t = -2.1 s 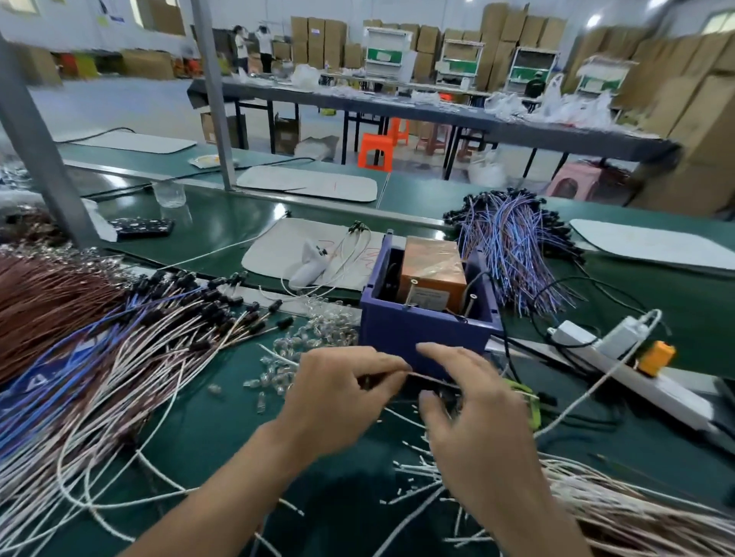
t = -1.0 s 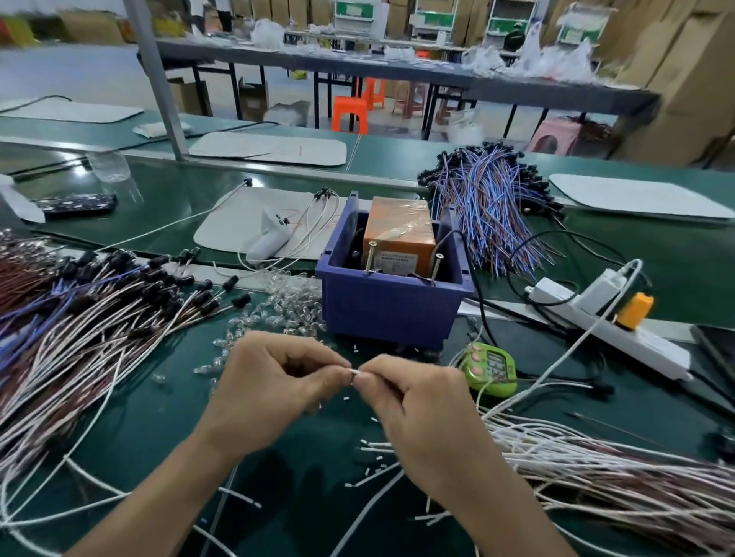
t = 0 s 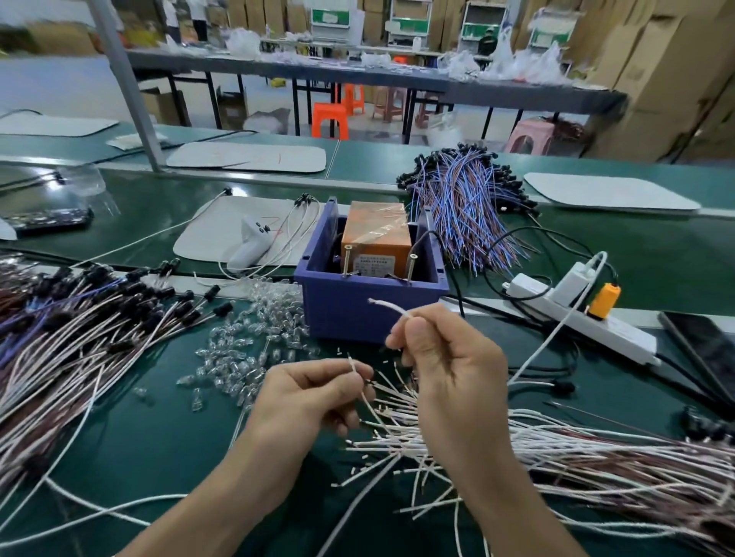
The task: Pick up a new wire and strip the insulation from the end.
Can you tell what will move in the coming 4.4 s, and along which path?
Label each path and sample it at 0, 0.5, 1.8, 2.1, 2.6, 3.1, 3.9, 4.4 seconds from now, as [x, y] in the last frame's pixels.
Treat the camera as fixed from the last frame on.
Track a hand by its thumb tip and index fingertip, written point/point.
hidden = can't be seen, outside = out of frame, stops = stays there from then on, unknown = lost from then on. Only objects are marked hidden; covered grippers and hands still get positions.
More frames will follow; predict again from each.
white and brown wire with black socket: [405, 315] [437, 298] [443, 349] [413, 377] [402, 362] [403, 354] [337, 413] [330, 424]
long white wire: [370, 404] [365, 399] [365, 428] stops
left hand: [363, 381]/[372, 375] [326, 349]/[334, 331] [409, 327]/[397, 302] [284, 249]/[296, 250] [324, 266]/[332, 266] [325, 304]/[338, 287] [337, 296]/[352, 312] [334, 294]/[344, 305]
right hand: [415, 312]/[393, 335] [442, 299]/[423, 302] [413, 273]/[411, 299] [436, 244]/[424, 264] [366, 287]/[368, 307] [383, 269]/[381, 288] [397, 283]/[394, 299] [438, 269]/[450, 287]

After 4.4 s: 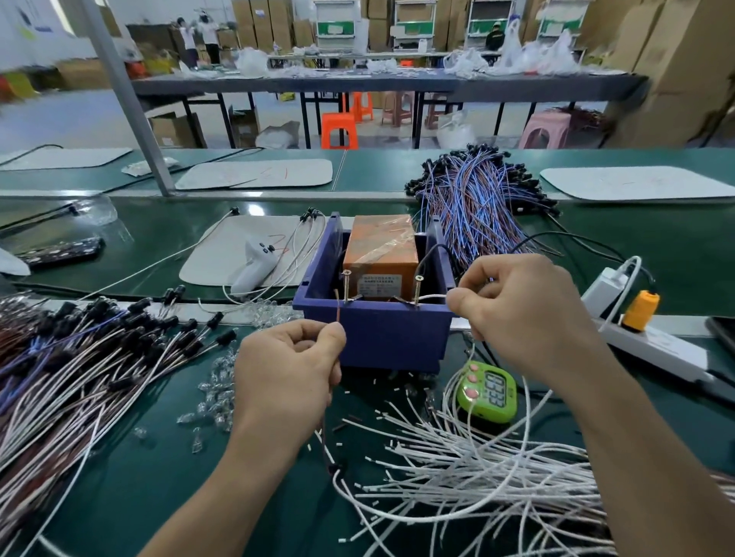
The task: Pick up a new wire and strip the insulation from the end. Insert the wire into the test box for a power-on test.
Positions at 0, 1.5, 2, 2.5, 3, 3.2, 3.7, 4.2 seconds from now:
white and brown wire with black socket: [336, 471] [313, 449] [310, 456] [305, 457] [309, 460] [301, 449] [311, 453] [304, 455]
left hand: [337, 322]/[347, 334] [340, 313]/[344, 327] [351, 326]/[350, 342] [314, 325]/[324, 336] [322, 324]/[331, 343] [303, 315]/[307, 334] [367, 318]/[365, 316] [359, 322]/[356, 309]
right hand: [448, 290]/[463, 310] [454, 283]/[470, 307] [455, 282]/[472, 306] [446, 286]/[468, 307] [461, 275]/[483, 301] [439, 285]/[465, 305] [394, 307]/[398, 326] [387, 326]/[396, 349]

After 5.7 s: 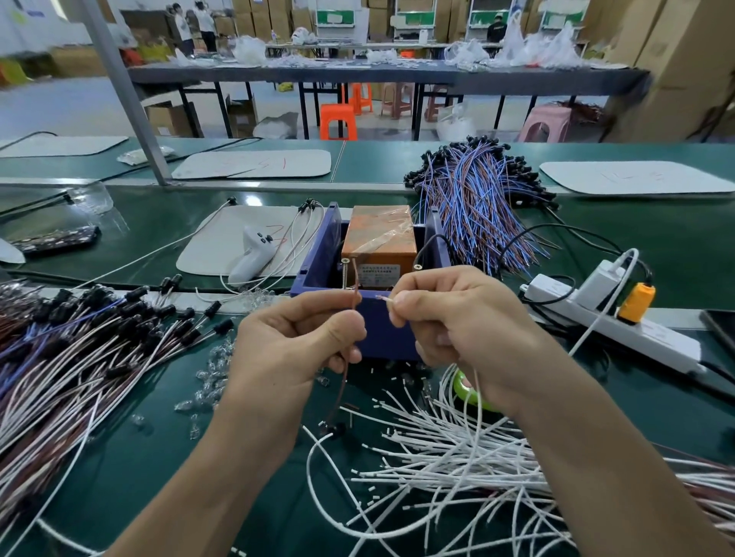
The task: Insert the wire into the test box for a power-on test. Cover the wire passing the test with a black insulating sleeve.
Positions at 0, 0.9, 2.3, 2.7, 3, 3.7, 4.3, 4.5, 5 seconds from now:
white and brown wire with black socket: [330, 431] [326, 437] [281, 443] [278, 441] [274, 437] [406, 371] [363, 396] [356, 391] [336, 394]
left hand: [365, 323]/[363, 296] [360, 338]/[366, 318] [325, 311]/[331, 317] [315, 302]/[321, 313] [304, 294]/[309, 310] [401, 368]/[408, 363] [267, 379]/[344, 379] [280, 399]/[353, 373] [321, 406]/[332, 410]
right hand: [390, 307]/[400, 328] [370, 333]/[384, 359] [438, 272]/[442, 294] [441, 268]/[446, 293] [441, 269]/[448, 296] [450, 276]/[410, 258] [424, 366]/[427, 387] [431, 365]/[427, 382] [462, 394]/[434, 384]

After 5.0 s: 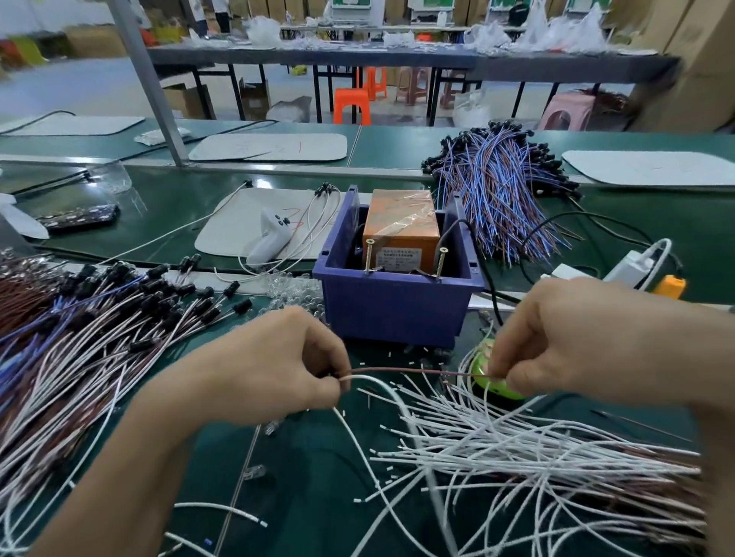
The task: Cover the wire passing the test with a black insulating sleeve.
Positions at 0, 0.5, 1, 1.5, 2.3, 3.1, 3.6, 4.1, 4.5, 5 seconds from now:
white and brown wire with black socket: [358, 374] [378, 410] [376, 377] [382, 392] [384, 397] [383, 390] [376, 395] [381, 389] [393, 377] [377, 401]
left hand: [342, 386]/[353, 390] [378, 445]/[373, 444] [372, 400]/[383, 370] [377, 381]/[351, 408] [384, 372]/[341, 413] [388, 357]/[367, 408] [367, 360]/[358, 409] [359, 344]/[328, 396] [376, 359]/[376, 366] [349, 360]/[374, 342]
right hand: [487, 378]/[460, 367] [374, 414]/[338, 336] [387, 388]/[378, 375] [371, 403]/[362, 401] [374, 394]/[356, 402] [383, 389]/[365, 401] [379, 397]/[375, 420] [385, 386]/[380, 416] [396, 383]/[388, 408] [379, 407]/[379, 424]

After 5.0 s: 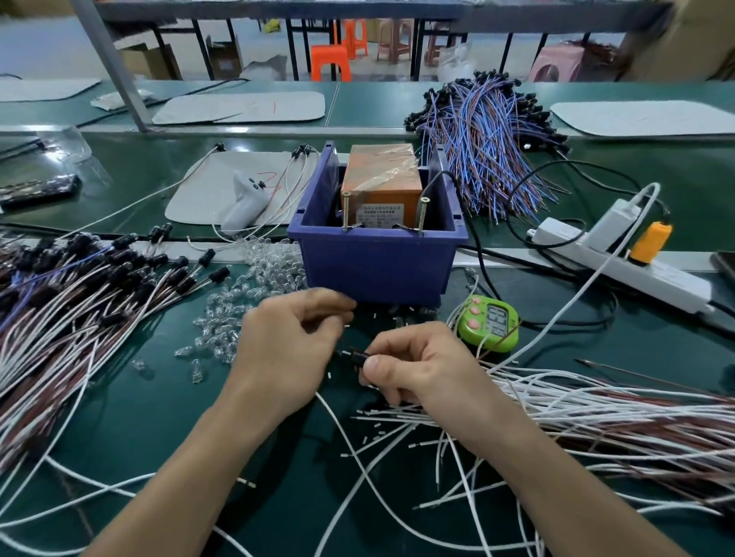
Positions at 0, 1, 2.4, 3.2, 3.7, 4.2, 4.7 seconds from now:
white and brown wire with black socket: [361, 359] [360, 352] [394, 338] [406, 341] [389, 346] [379, 343] [373, 345]
left hand: [332, 322]/[356, 303] [259, 274]/[255, 279] [380, 342]/[372, 320] [379, 343]/[374, 324] [379, 350]/[378, 325] [358, 344]/[366, 326] [360, 346]/[364, 317]
right hand: [363, 365]/[363, 382] [362, 358]/[356, 369] [386, 358]/[371, 333] [400, 357]/[377, 334] [379, 364]/[365, 335] [373, 363]/[363, 334] [367, 352]/[353, 336]

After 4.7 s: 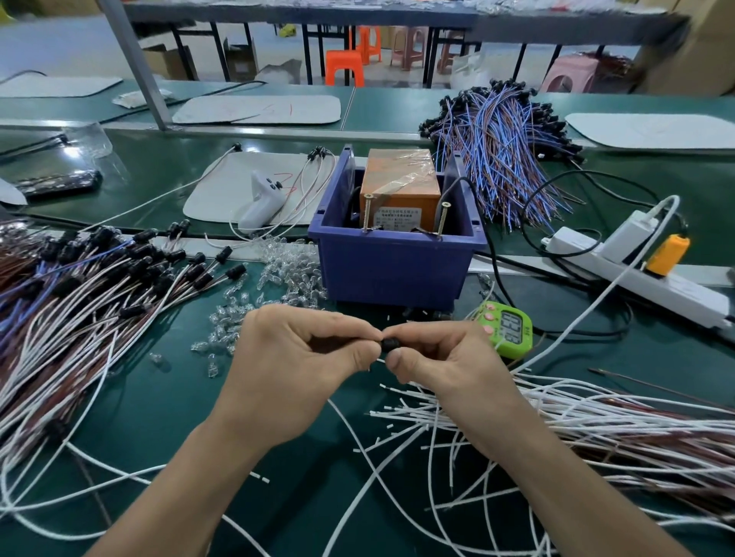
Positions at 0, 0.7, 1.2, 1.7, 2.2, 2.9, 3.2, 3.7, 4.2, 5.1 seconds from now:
white and brown wire with black socket: [389, 346] [392, 340] [386, 348] [393, 344] [391, 343] [393, 350] [391, 343] [393, 353] [400, 352] [430, 349]
left hand: [377, 346]/[383, 318] [376, 339]/[385, 320] [367, 344]/[379, 334] [376, 338]/[376, 347] [383, 347]/[383, 332] [385, 361]/[384, 346] [385, 353]/[386, 332] [393, 362]/[395, 334] [390, 361]/[399, 341] [408, 359]/[392, 314]
right hand: [383, 353]/[370, 336] [386, 347]/[370, 342] [386, 354]/[370, 349] [393, 354]/[377, 334] [392, 344]/[380, 332] [393, 358]/[387, 343] [394, 345]/[387, 339] [394, 347]/[386, 356] [402, 330]/[391, 365] [434, 327]/[403, 345]

